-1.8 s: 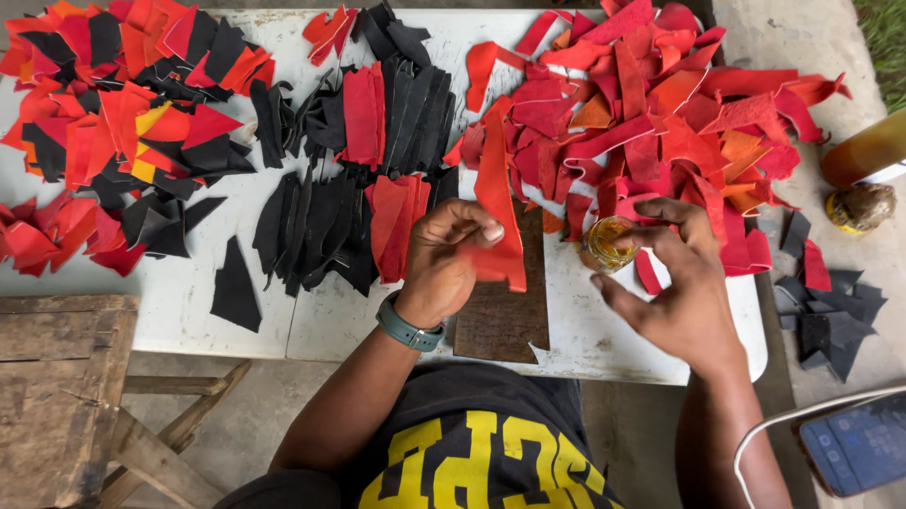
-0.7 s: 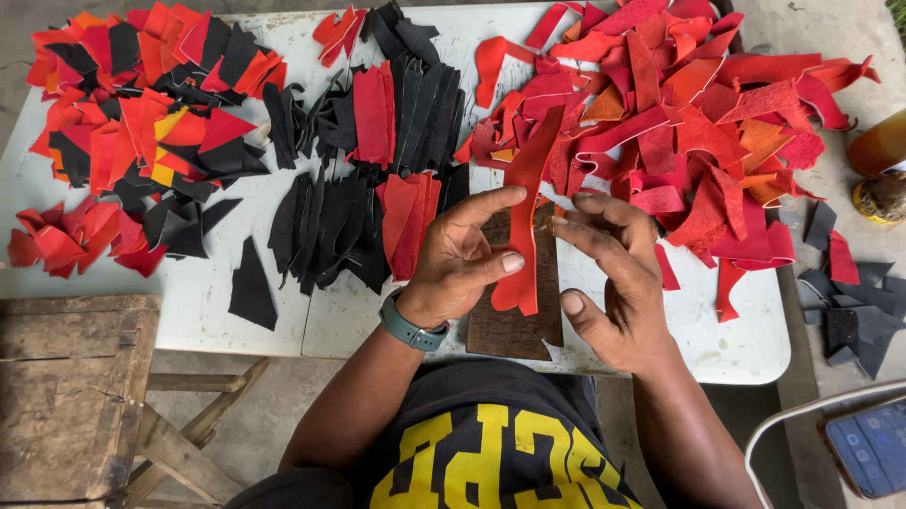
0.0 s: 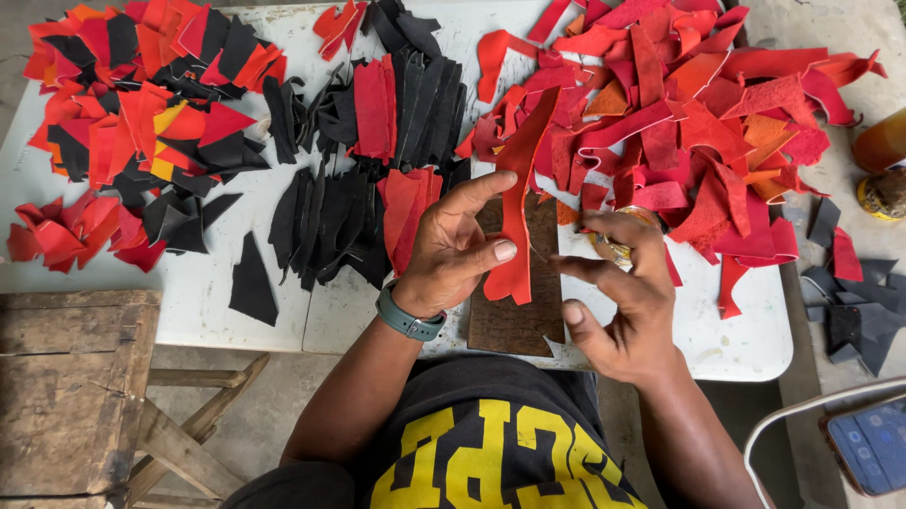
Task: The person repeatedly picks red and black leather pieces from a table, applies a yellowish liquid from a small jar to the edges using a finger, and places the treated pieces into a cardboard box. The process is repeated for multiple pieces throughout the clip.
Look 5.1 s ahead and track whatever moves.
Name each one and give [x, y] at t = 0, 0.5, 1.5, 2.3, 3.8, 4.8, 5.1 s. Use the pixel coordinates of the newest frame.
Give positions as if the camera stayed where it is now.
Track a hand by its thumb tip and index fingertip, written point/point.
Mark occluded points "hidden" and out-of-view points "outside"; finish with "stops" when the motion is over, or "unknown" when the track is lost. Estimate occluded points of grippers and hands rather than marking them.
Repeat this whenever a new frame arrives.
long red-orange leather piece with a notched end: [517, 202] [519, 191] [514, 215] [511, 195] [515, 196] [510, 227] [520, 224]
left hand: [510, 251]/[509, 180] [518, 250]/[507, 167] [510, 254]/[525, 167] [518, 260]/[509, 165] [517, 257]/[517, 191] [506, 237]/[505, 202] [513, 241]/[516, 215]
right hand: [558, 311]/[556, 251] [589, 312]/[545, 237] [535, 342]/[529, 272] [542, 326]/[548, 276] [569, 321]/[588, 264] [556, 308]/[611, 230] [525, 290]/[585, 204]

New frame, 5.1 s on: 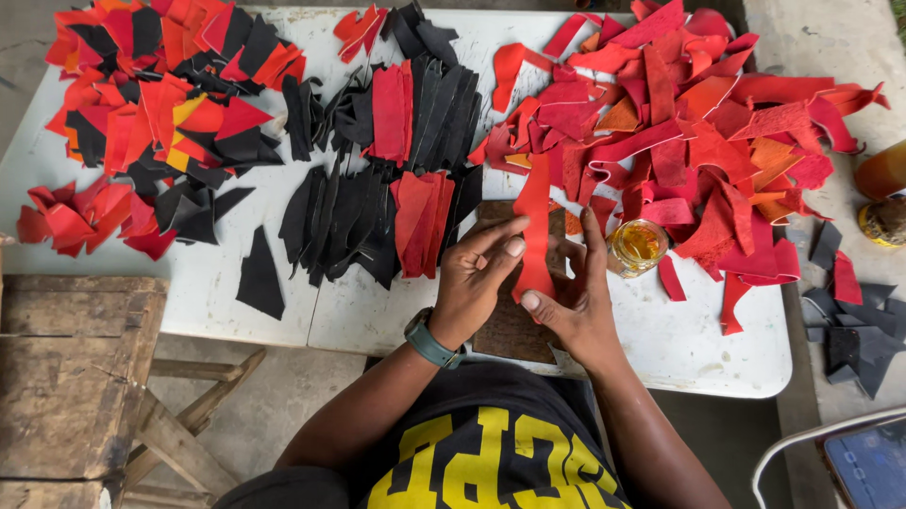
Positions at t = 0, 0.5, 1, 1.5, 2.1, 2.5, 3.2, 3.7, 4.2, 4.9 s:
long red-orange leather piece with a notched end: [534, 229] [422, 176] [410, 151] [396, 236] [395, 225] stops
small tapered red leather scrap: [602, 211] [602, 211] [602, 211] [602, 211] [602, 211] [603, 238] [605, 293] [634, 321] stops
wide triangular red-orange leather piece: [712, 226] [712, 226] [712, 226] [712, 226] [712, 226] [712, 226] [712, 226] [712, 226] [719, 209] [610, 172]
left hand: [519, 248]/[523, 223] [424, 190]/[421, 173] [405, 163]/[401, 157] [376, 249]/[387, 243] [507, 192]/[509, 181] [576, 229]/[595, 225] [599, 268]/[597, 261] [520, 151]/[520, 132] [515, 187]/[511, 165] [591, 190]/[586, 164]
right hand: [529, 297]/[592, 216] [592, 315]/[618, 237] [562, 324]/[587, 250] [536, 343]/[565, 256] [543, 346]/[563, 272] [645, 305]/[680, 259] [601, 327]/[652, 257] [647, 344]/[667, 285] [688, 256]/[770, 180] [626, 230]/[678, 161]

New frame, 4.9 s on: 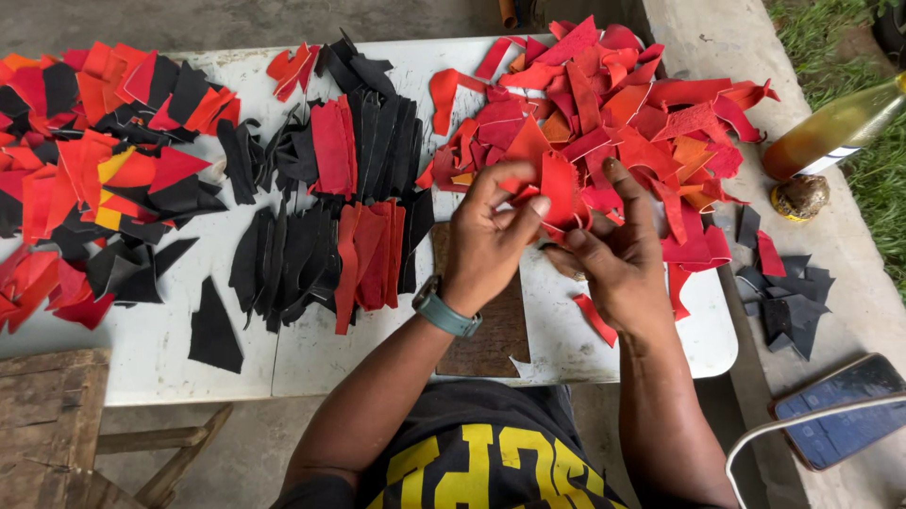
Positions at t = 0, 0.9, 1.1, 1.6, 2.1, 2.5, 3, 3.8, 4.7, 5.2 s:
wide triangular red-orange leather piece: [552, 184] [510, 192] [498, 175] [480, 219] [473, 231] [495, 260] [500, 278] [496, 274] [495, 271] [493, 262]
left hand: [538, 201]/[530, 177] [515, 203]/[505, 190] [501, 197]/[463, 164] [473, 244]/[437, 175] [479, 245]/[477, 225] [492, 266]/[498, 230] [496, 282]/[512, 235] [490, 278]/[505, 233] [496, 276]/[512, 230] [491, 275]/[491, 239]
right hand: [576, 235]/[613, 166] [556, 265]/[573, 203] [575, 280]/[592, 219] [578, 298]/[574, 251] [612, 304]/[614, 258] [603, 337]/[600, 271] [552, 305]/[553, 237] [534, 324]/[528, 265] [532, 356]/[515, 299] [544, 363]/[528, 301]

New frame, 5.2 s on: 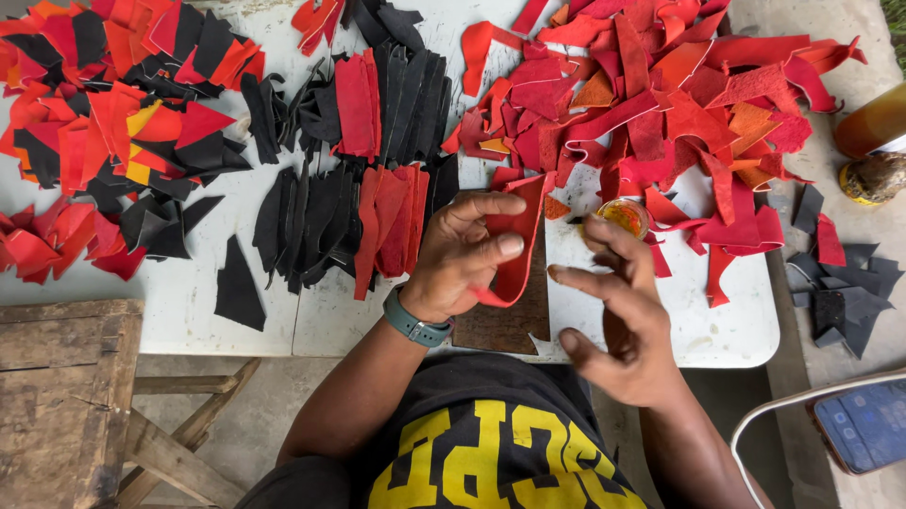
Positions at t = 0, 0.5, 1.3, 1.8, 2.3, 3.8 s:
wide triangular red-orange leather piece: [517, 235] [519, 232] [511, 214] [513, 204] stops
left hand: [515, 247]/[517, 209] [516, 255]/[516, 201] [504, 267]/[506, 225] [514, 272]/[514, 223] [517, 268]/[516, 216] [507, 271]/[519, 183]
right hand: [563, 341]/[551, 277] [552, 337]/[545, 261] [627, 256]/[620, 232] [587, 340]/[563, 245] [561, 321]/[550, 255] [533, 339]/[528, 284]

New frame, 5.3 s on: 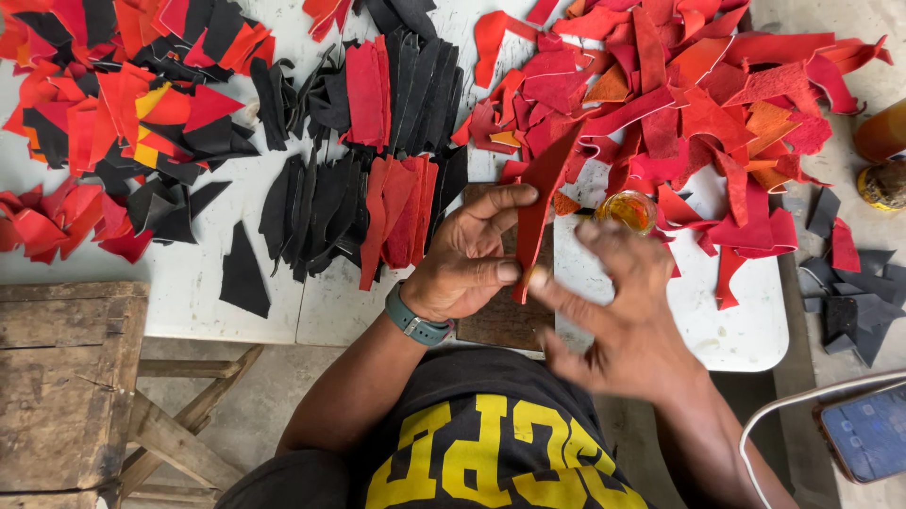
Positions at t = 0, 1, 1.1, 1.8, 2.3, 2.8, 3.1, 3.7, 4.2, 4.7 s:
wide triangular red-orange leather piece: [539, 201] [535, 221] [532, 228] [530, 224] [510, 248] [387, 139] [365, 84] [352, 93] stops
long narrow crimson leather strip: hidden hidden hidden hidden hidden hidden hidden hidden [725, 234] [715, 173]
left hand: [513, 272]/[531, 196] [508, 277]/[535, 206] [506, 280]/[536, 208] [526, 273]/[533, 207] [508, 253]/[498, 217] [367, 124]/[363, 100] [359, 82]/[357, 77] [353, 127]/[353, 104] [377, 115]/[374, 87] [560, 237]/[555, 179]
right hand: [548, 336]/[540, 282] [549, 320]/[545, 275] [553, 307]/[554, 257] [627, 272]/[663, 184] [597, 302]/[614, 221] [565, 303]/[581, 234] [553, 314]/[565, 248] [651, 278]/[697, 213] [735, 208]/[777, 163] [711, 230]/[776, 165]

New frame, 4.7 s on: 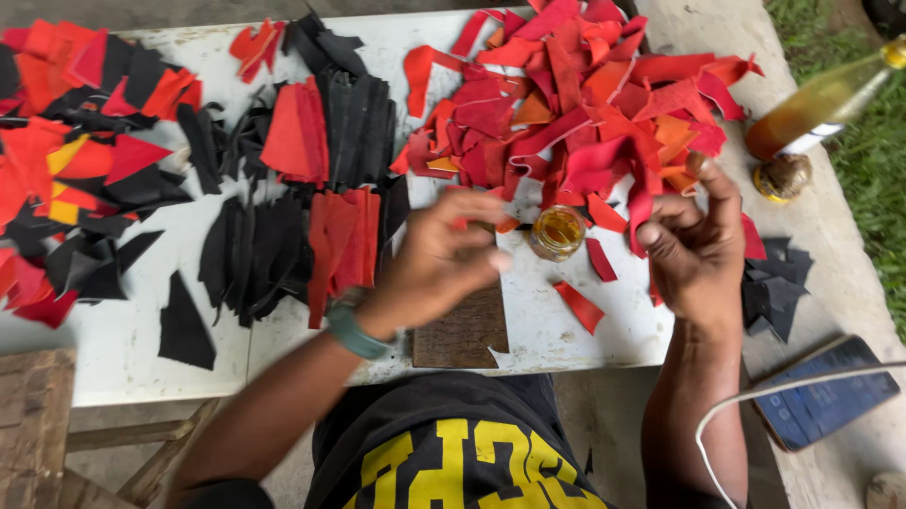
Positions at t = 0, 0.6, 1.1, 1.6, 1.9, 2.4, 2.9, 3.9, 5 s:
long narrow crimson leather strip: [637, 181] [518, 253] [472, 276] [460, 250] [459, 253] [485, 255] [492, 276] [472, 314] [455, 306]
left hand: [504, 255]/[493, 199] [512, 277]/[514, 216] [476, 293]/[493, 224] [461, 266]/[478, 227] [463, 265]/[474, 223] [487, 259]/[497, 231] [473, 274]/[486, 225] [460, 275]/[478, 225] [458, 273]/[470, 241]
right hand: [641, 233]/[686, 169] [583, 263]/[589, 162] [592, 241]/[606, 178] [559, 282]/[556, 234] [580, 278]/[575, 227] [600, 293]/[601, 246] [561, 319]/[530, 242] [508, 329]/[497, 272] [489, 320]/[487, 258]

